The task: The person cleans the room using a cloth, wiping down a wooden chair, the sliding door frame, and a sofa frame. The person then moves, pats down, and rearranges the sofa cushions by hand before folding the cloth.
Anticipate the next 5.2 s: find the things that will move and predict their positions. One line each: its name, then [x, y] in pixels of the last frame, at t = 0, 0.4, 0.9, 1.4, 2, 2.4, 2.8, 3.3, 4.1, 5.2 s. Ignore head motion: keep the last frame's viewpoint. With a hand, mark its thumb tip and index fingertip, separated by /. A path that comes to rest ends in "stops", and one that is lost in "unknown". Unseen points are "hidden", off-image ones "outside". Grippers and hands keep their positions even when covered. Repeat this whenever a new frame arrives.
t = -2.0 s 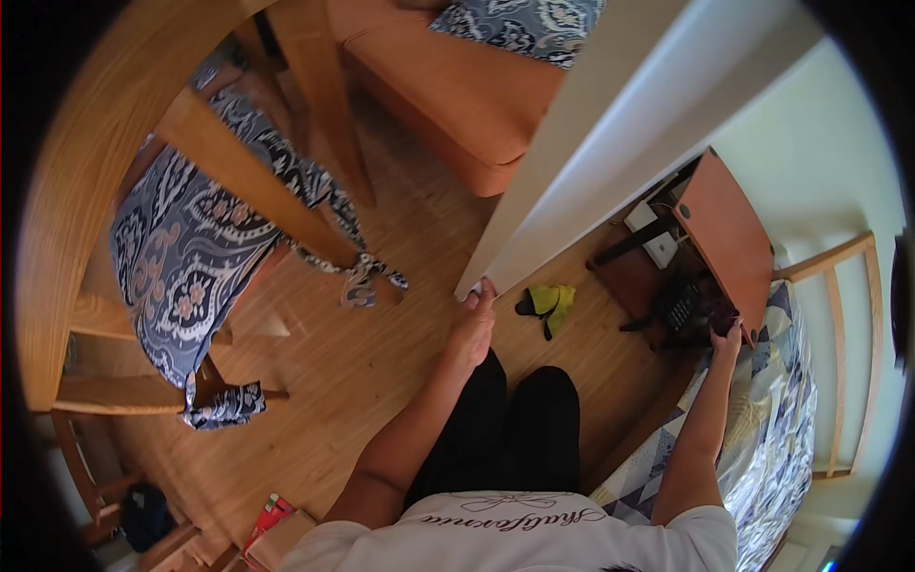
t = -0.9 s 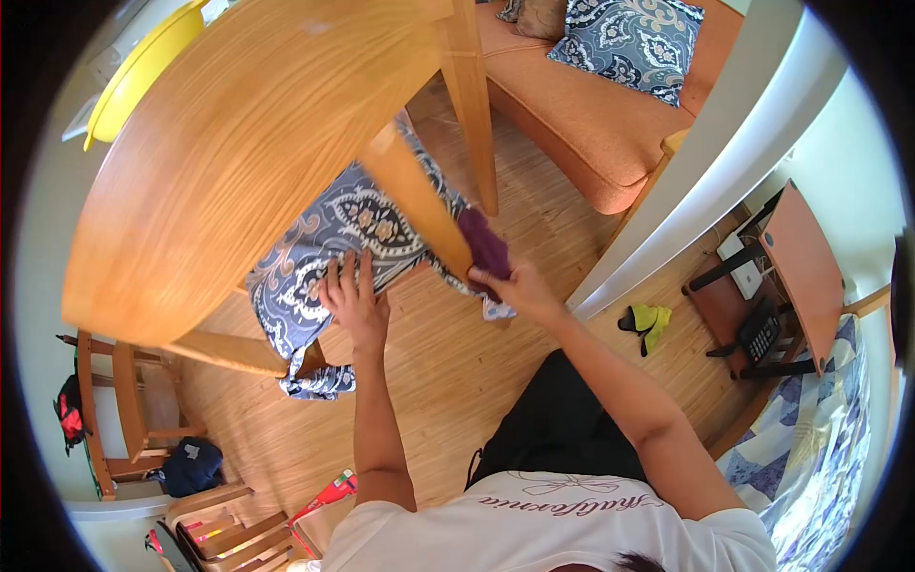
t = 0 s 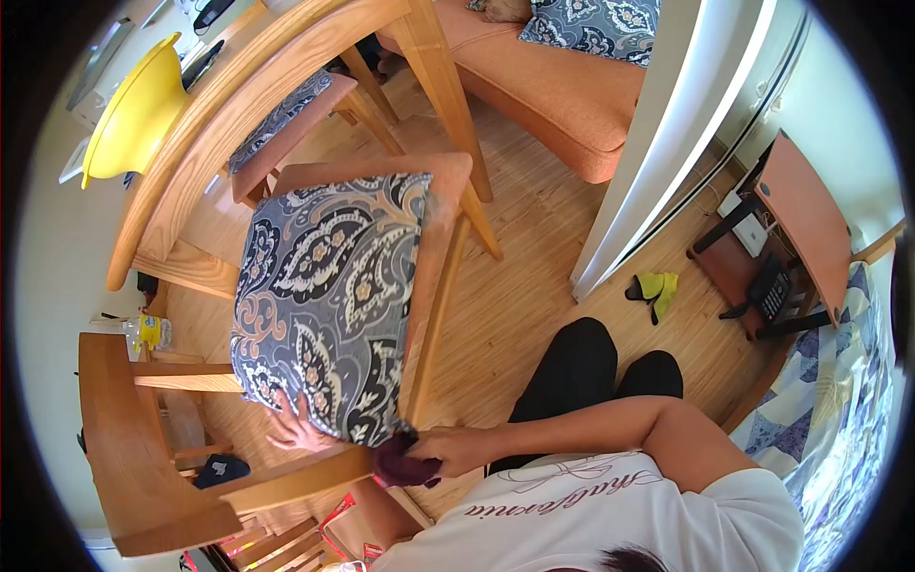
dark purple cloth: [402, 460] [477, 178] [472, 221] [449, 339] [448, 357] [553, 242] [638, 102] [591, 235] [508, 346] [507, 334]
wooden chair with patterned seat pad: [340, 293] [336, 313] [348, 319] [310, 344] [288, 338] [286, 348] stops
yellow-green cloth with black trim: [653, 293] [653, 293] [653, 293] [653, 293] [653, 293] [653, 293] hidden hidden [617, 286] [610, 305]
left hand: [325, 400]/[295, 386] [236, 501]/[223, 484] [239, 455]/[214, 491] [194, 441]/[176, 461] [301, 349]/[276, 327] [528, 225]/[537, 216] [643, 116]/[634, 85] [593, 240]/[590, 230] [524, 332]/[513, 304] [529, 335]/[523, 294]
right hand: [429, 474]/[411, 466] [463, 183]/[465, 182] [454, 231]/[456, 218] [435, 363]/[434, 345] [446, 373]/[440, 364] [567, 278]/[564, 249] [638, 284]/[638, 280] [656, 281]/[655, 279] [644, 262]/[637, 263] [634, 311]/[629, 305]

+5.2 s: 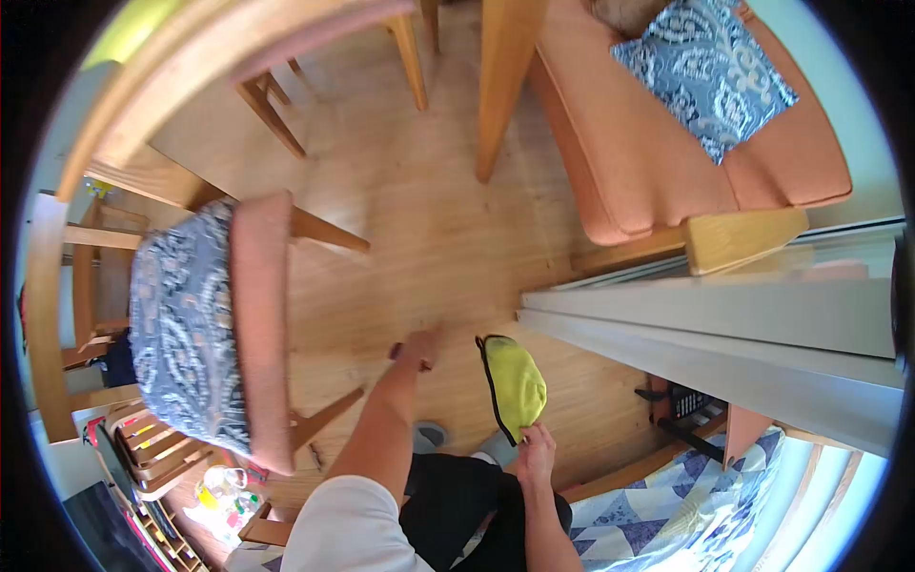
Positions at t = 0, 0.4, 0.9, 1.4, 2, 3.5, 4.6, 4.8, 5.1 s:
dark purple cloth: [409, 355] [420, 560] hidden hidden hidden hidden hidden hidden hidden
yellow-green cloth with black trim: [512, 385] [500, 517] hidden hidden hidden hidden hidden hidden hidden
left hand: [429, 365]/[440, 319] [457, 548]/[530, 477] unknown
right hand: [523, 425]/[522, 413] [503, 555]/[520, 533] unknown

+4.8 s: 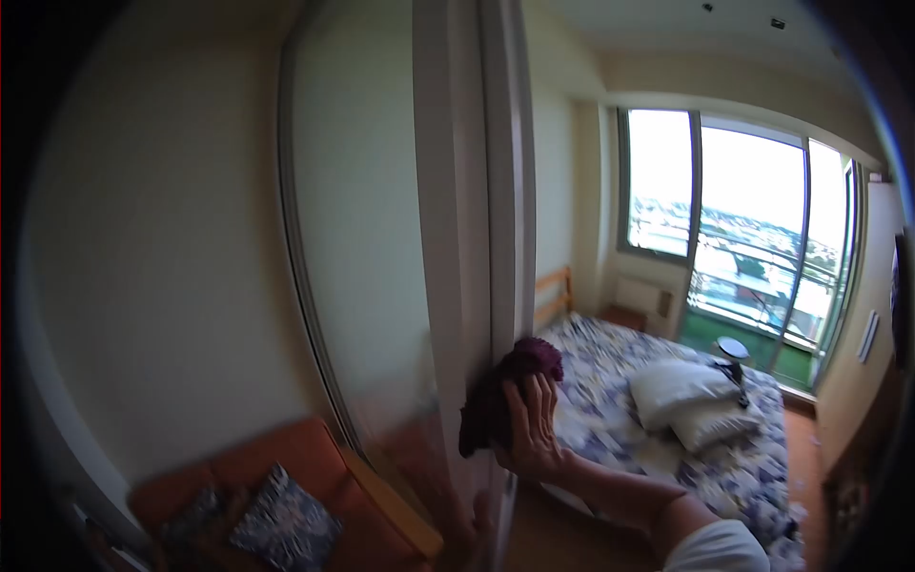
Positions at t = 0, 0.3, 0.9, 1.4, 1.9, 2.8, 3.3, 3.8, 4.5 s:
dark purple cloth: [508, 390] [502, 113] outside [499, 366] [535, 425] [506, 481] [393, 521] [380, 504] [357, 442]
left hand: [482, 491]/[434, 467] [512, 461]/[470, 438] [538, 438]/[495, 404] [484, 470]/[438, 446] [417, 494]/[372, 471] outside outside outside [301, 519]/[297, 518]
right hand: [484, 429]/[500, 376] [466, 157]/[515, 66] outside [497, 378]/[536, 325] [538, 430]/[563, 400] [507, 495]/[487, 475] [414, 528]/[383, 509] [391, 504]/[371, 486] [361, 436]/[365, 427]

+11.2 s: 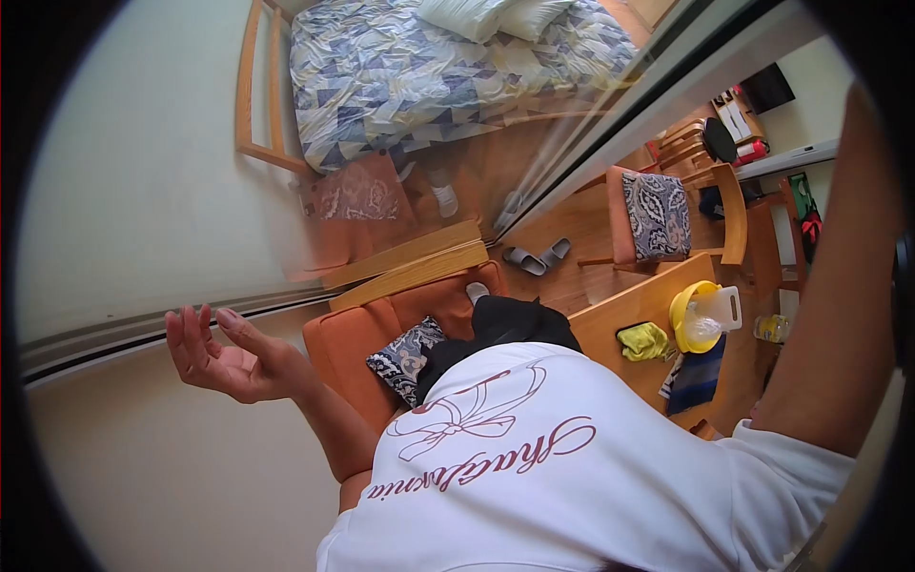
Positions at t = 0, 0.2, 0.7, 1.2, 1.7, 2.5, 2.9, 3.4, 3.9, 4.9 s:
dark purple cloth: hidden hidden [540, 202] [169, 392] [85, 367] [77, 376] [194, 335] [275, 316] [288, 313] [162, 342]

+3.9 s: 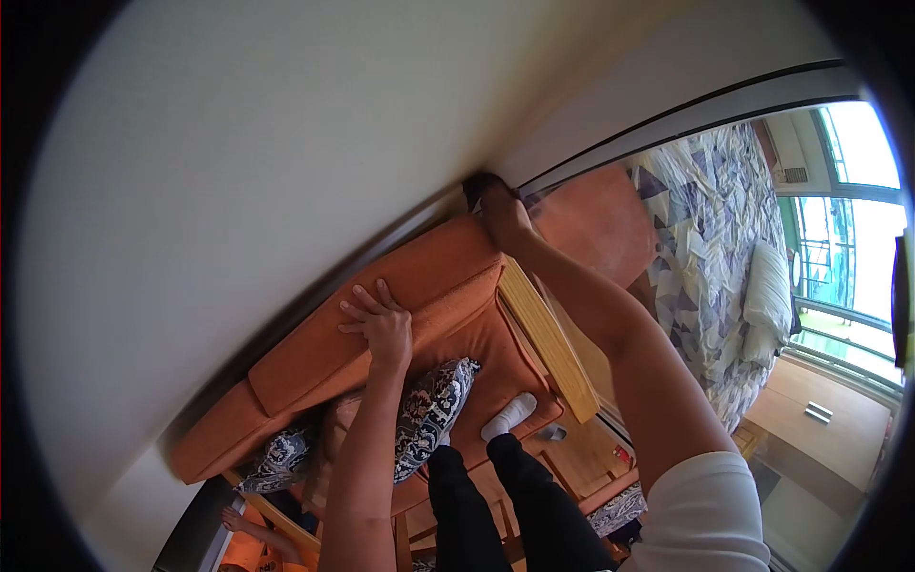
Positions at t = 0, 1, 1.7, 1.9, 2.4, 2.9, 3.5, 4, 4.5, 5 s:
left hand: [388, 306]/[378, 279] [447, 323]/[424, 285] unknown

